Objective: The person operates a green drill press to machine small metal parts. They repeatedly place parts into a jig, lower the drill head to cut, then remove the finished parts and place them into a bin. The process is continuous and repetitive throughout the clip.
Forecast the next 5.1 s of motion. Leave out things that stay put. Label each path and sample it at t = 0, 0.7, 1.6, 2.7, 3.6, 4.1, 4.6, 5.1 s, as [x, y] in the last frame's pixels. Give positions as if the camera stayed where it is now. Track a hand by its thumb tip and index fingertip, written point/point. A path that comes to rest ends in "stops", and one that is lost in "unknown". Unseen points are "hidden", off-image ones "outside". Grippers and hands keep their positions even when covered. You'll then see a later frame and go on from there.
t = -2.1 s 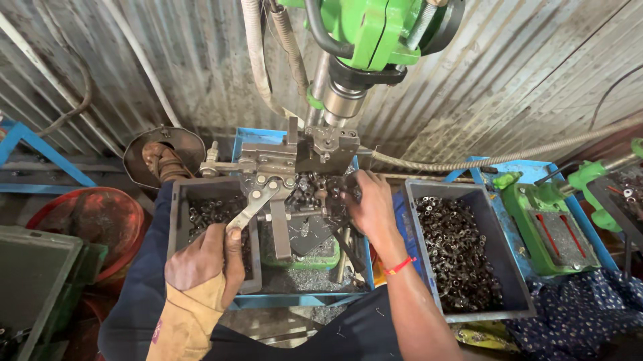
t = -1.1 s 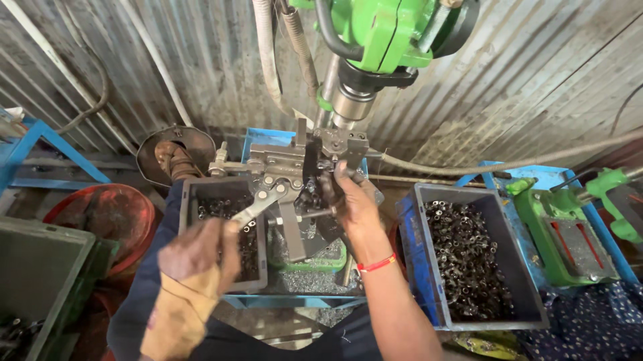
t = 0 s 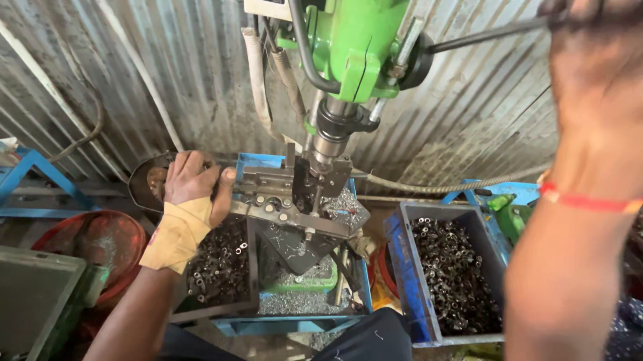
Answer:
metal toggle clamp lever: [234, 207] [232, 207] [233, 207] [236, 240] [236, 240] [236, 207] stops
black drill press feed handle: [507, 30] [484, 80] [475, 95] hidden hidden hidden [489, 39] [487, 72]
left hand: [231, 175]/[223, 175] [230, 173]/[218, 175] [232, 173]/[222, 175] [235, 250]/[225, 250] [232, 250]/[221, 254] [234, 171]/[226, 173] [234, 174]/[224, 179] [233, 173]/[223, 179]
right hand: outside [638, 123]/[604, 84] [624, 155]/[588, 138] [315, 265]/[315, 266] [327, 187]/[323, 184] [444, 74]/[421, 65] [588, 50]/[546, 14] [576, 93]/[540, 62]

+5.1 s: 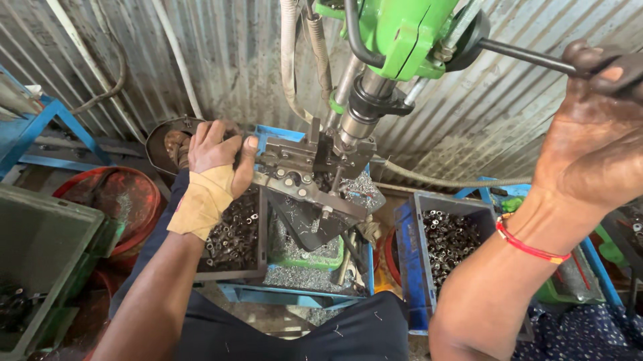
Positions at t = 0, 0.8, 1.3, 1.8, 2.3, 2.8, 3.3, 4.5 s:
metal toggle clamp lever: [255, 178] [254, 177] [251, 182] [250, 211] stops
black drill press feed handle: [543, 60] [528, 74] hidden hidden hidden hidden hidden hidden
small dark metal part: hidden hidden hidden hidden hidden [359, 189] [360, 188] [340, 200]
left hand: [254, 143]/[243, 148] [252, 143]/[243, 147] [243, 158]/[242, 149] [245, 221]/[240, 221] stops
right hand: [642, 93]/[604, 54] outside/[604, 104] [545, 157]/[541, 131] [357, 176]/[351, 178] [343, 193]/[348, 177] [357, 191]/[359, 175] [358, 192]/[356, 178] [339, 204]/[343, 191]

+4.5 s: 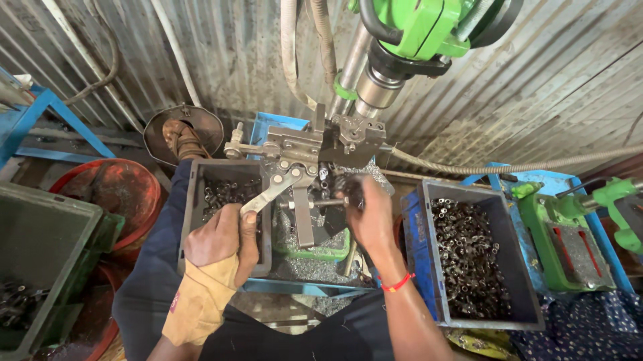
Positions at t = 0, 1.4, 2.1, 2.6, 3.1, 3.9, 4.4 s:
metal toggle clamp lever: [252, 207] [259, 170] [255, 170] [256, 169] [253, 172] [259, 208] [253, 209]
black drill press feed handle: hidden outside [580, 41] [568, 51] hidden hidden hidden
left hand: [251, 214]/[244, 219] [255, 142]/[248, 142] [252, 140]/[243, 141] [253, 140]/[246, 142] [244, 152]/[243, 136] [257, 220]/[249, 217] [250, 221]/[244, 219]
right hand: [345, 195]/[349, 181] outside outside/[634, 65] outside [613, 155]/[595, 126] [348, 244]/[350, 239] [353, 194]/[368, 190]

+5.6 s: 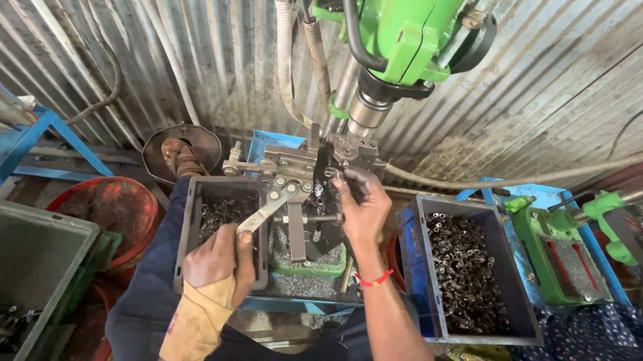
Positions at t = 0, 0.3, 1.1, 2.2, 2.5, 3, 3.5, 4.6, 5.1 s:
metal toggle clamp lever: [251, 224] [245, 213] [256, 186] [252, 186] [253, 187] [250, 196] [250, 222] stops
black drill press feed handle: hidden hidden [577, 1] [536, 74] [532, 78] hidden hidden hidden hidden
left hand: [247, 235]/[241, 234] [232, 216]/[226, 211] [252, 156]/[243, 156] [249, 157]/[242, 157] [250, 156]/[241, 154] [238, 178]/[236, 155] [248, 235]/[240, 236] stops
right hand: [339, 181]/[349, 169] [346, 175]/[359, 166] outside outside/[640, 107] outside [522, 160]/[536, 132] [358, 186]/[349, 191] [330, 226]/[341, 203] [344, 213]/[343, 199]

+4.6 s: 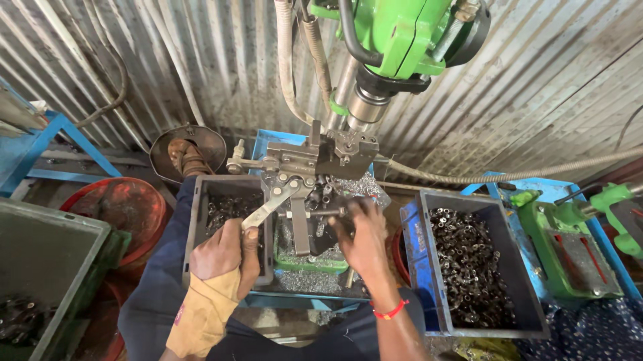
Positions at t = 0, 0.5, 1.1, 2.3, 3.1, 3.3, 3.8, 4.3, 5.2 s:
metal toggle clamp lever: [253, 221] [253, 220] [254, 221] [261, 181] [258, 183] [258, 182] [258, 184] [255, 218] [254, 218]
black drill press feed handle: hidden hidden hidden outside [538, 59] [537, 64] [511, 96] hidden hidden
small dark metal part: hidden [351, 201] [334, 170] hidden hidden hidden hidden hidden hidden
left hand: [253, 230]/[244, 233] [253, 230]/[243, 234] [253, 231]/[244, 235] [260, 154]/[249, 156] [257, 155]/[246, 155] [257, 155]/[246, 155] [257, 154]/[247, 151] [259, 231]/[245, 212] [254, 229]/[247, 228]
right hand: [333, 221]/[344, 199] [347, 209]/[346, 194] [340, 178]/[349, 167] outside outside/[618, 73] outside/[624, 80] [610, 172]/[599, 140] [387, 160]/[375, 159] [325, 208]/[334, 189]

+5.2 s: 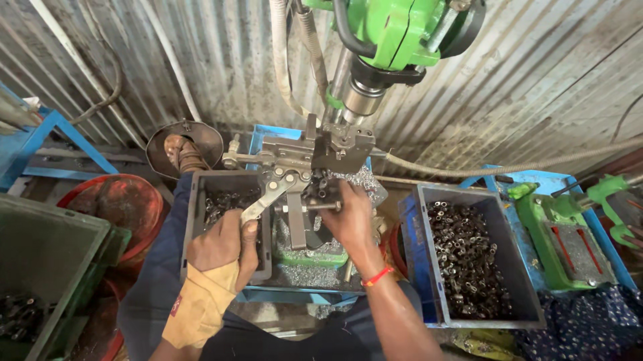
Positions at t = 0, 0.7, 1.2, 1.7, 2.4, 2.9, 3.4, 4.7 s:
metal toggle clamp lever: [251, 213] [252, 213] [253, 181] [259, 176] [257, 177] [257, 178] [257, 176] [253, 214]
black drill press feed handle: hidden hidden hidden outside [538, 43] [527, 55] [515, 74] hidden
left hand: [252, 224]/[245, 223] [254, 223]/[246, 220] [244, 159]/[237, 150] [257, 143]/[247, 145] [253, 143]/[244, 145] [253, 145]/[242, 144] [254, 144]/[242, 145] [258, 226]/[246, 221]
right hand: [322, 202]/[332, 183] [349, 161]/[351, 158] [428, 123]/[417, 128] outside outside/[605, 80] outside/[593, 117] outside/[565, 154] [336, 199]/[340, 184]

